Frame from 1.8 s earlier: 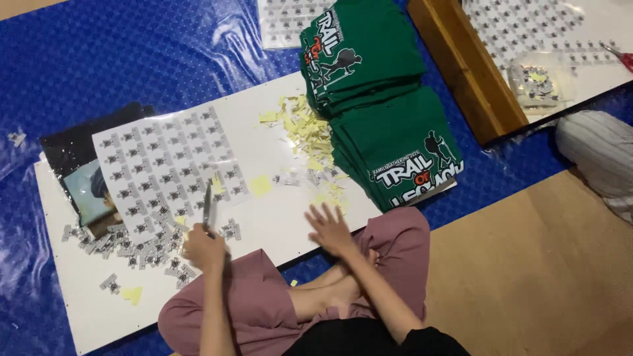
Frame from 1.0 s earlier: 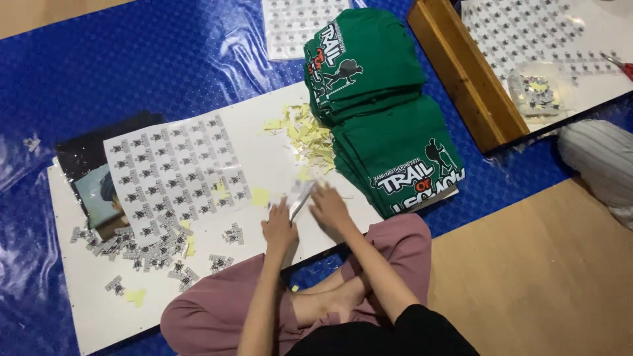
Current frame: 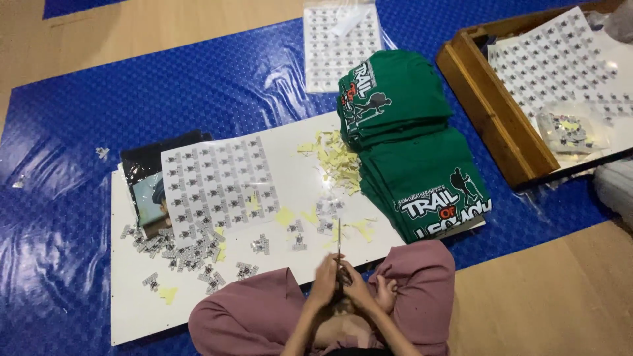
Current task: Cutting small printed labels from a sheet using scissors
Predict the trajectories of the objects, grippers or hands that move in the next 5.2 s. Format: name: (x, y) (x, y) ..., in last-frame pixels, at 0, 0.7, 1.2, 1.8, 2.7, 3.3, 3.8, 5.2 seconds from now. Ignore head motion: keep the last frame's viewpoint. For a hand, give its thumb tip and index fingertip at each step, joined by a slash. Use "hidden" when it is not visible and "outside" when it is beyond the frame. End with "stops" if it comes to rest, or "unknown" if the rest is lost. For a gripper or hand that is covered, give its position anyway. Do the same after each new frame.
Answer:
black-handled scissors: (339, 257) (347, 267) (345, 271) (327, 266) (336, 248) (321, 283) (322, 283) (322, 293)
small square printed label: (315, 261) (301, 258) (298, 261) (311, 267) (300, 252) (294, 253) (299, 261) (301, 264)
left hand: (333, 260)/(344, 257) (308, 260)/(302, 259) (305, 263)/(297, 257) (303, 255)/(306, 254) (299, 259)/(302, 258) (291, 263)/(293, 255) (297, 272)/(305, 288) (305, 278)/(314, 286)
right hand: (332, 283)/(334, 259) (334, 279)/(339, 262) (334, 279)/(338, 264) (321, 282)/(325, 266) (322, 259)/(328, 249) (318, 304)/(313, 287) (324, 307)/(314, 294) (327, 324)/(326, 291)

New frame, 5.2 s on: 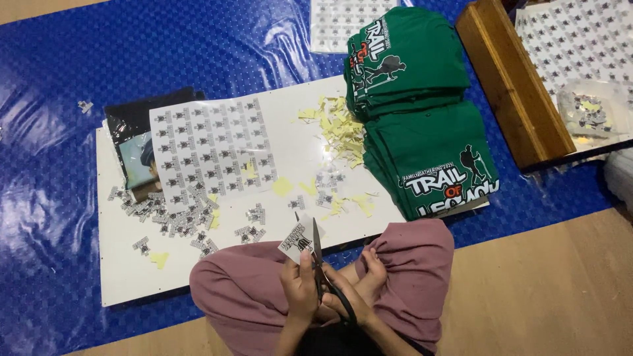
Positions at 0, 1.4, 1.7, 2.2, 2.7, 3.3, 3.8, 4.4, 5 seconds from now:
small square printed label: (301, 239) (306, 249) (306, 250) (307, 249) (309, 251) stops
left hand: (304, 255)/(313, 262) (307, 261)/(312, 288) (305, 262)/(312, 273) (306, 261)/(314, 288) (306, 264)/(304, 282) (308, 263)/(309, 279) (306, 262)/(308, 278) (307, 263)/(307, 280) (306, 264)/(309, 285)
right hand: (325, 300)/(324, 265) (333, 307)/(317, 290) (334, 306)/(320, 294) (336, 311)/(315, 293) (340, 310)/(320, 297) (341, 311)/(316, 295) (343, 312)/(314, 294) (342, 311)/(316, 297) (344, 311)/(319, 299)

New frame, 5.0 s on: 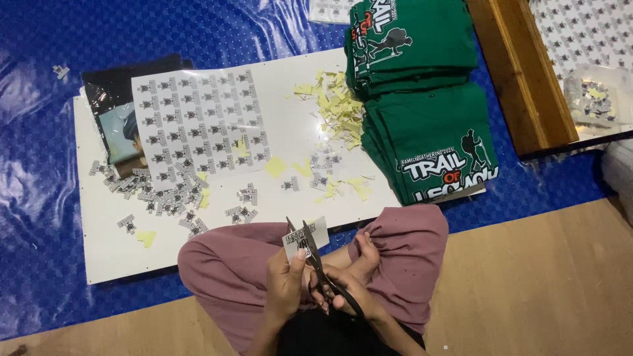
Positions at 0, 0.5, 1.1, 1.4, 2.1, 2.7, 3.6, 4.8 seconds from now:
left hand: (301, 251)/(303, 272) (301, 250)/(297, 270) (303, 250)/(305, 265) (304, 251)/(303, 268) (309, 252)/(311, 265) stops
right hand: (340, 300)/(312, 286) (340, 301)/(314, 287) (342, 300)/(313, 283) (344, 300)/(315, 284) (352, 300)/(310, 267) (347, 300)/(308, 276) (338, 302)/(304, 257) (332, 297)/(304, 276)

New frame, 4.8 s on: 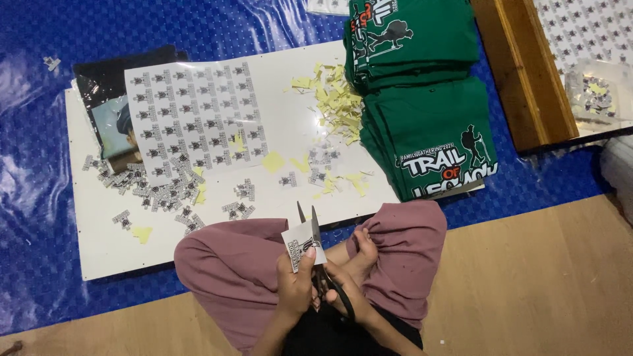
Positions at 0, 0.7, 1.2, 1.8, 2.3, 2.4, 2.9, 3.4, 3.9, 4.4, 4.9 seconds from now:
black-handled scissors: (318, 263) (320, 258) (332, 242) (334, 232) (323, 241) (323, 243) (325, 243) (327, 244) stops
small square printed label: (304, 245) (304, 237) (287, 247) (295, 224) (301, 206) (296, 205) (303, 213) (306, 217) (310, 220) stops
left hand: (312, 249)/(313, 264) (295, 244)/(299, 259) (291, 252)/(299, 256) (280, 296)/(286, 289) (301, 216)/(305, 232) (297, 215)/(301, 230) (306, 224)/(306, 242) (309, 228)/(304, 248) (312, 230)/(305, 251) stops
right hand: (331, 296)/(302, 274) (330, 288)/(308, 272) (358, 239)/(323, 253) (330, 247)/(317, 240) (320, 268)/(314, 240) (320, 272)/(309, 248) (325, 272)/(313, 257) (332, 280)/(314, 252) (340, 283)/(315, 251) (343, 283)/(315, 260) (342, 282)/(314, 261)

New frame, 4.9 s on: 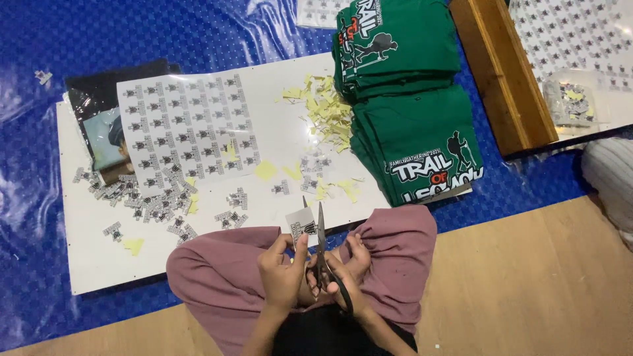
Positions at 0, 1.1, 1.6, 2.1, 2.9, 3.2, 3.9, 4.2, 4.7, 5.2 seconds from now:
small square printed label: (304, 228) (303, 231) (301, 229) (301, 230) (300, 246) (303, 252) (306, 257) (309, 256) stops
right hand: (335, 285)/(308, 267) (333, 289)/(308, 267) (342, 263)/(306, 266) (331, 287)/(307, 265) (333, 280)/(309, 262) (325, 256)/(341, 250) (332, 293)/(303, 262) (329, 295)/(303, 267) (326, 295)/(306, 273) (326, 295)/(310, 278)

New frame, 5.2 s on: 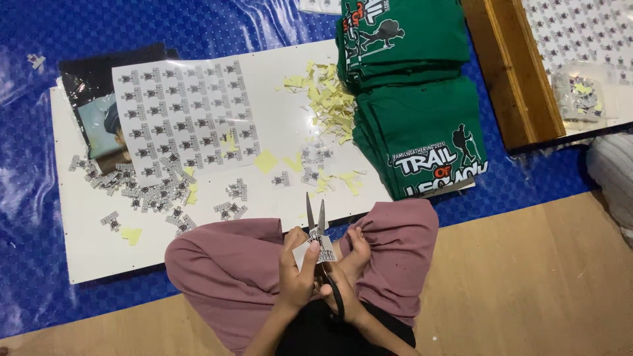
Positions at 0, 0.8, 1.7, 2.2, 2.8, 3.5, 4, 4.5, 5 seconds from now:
small square printed label: (314, 250) (310, 252) (295, 242) (299, 244) (302, 246) (308, 247) (310, 248) (301, 245) (297, 239)
left hand: (314, 242)/(308, 259) (311, 242)/(303, 258) (299, 236)/(298, 242) (303, 238)/(302, 244) (307, 241)/(306, 242) (312, 241)/(310, 243) (314, 243)/(314, 247) (306, 240)/(305, 239) (303, 239)/(299, 234)
right hand: (327, 290)/(310, 272) (326, 294)/(308, 285) (325, 284)/(304, 256) (324, 277)/(309, 240) (324, 287)/(319, 239) (327, 286)/(335, 235) (329, 267)/(346, 234) (330, 288)/(322, 245) (332, 286)/(307, 251)

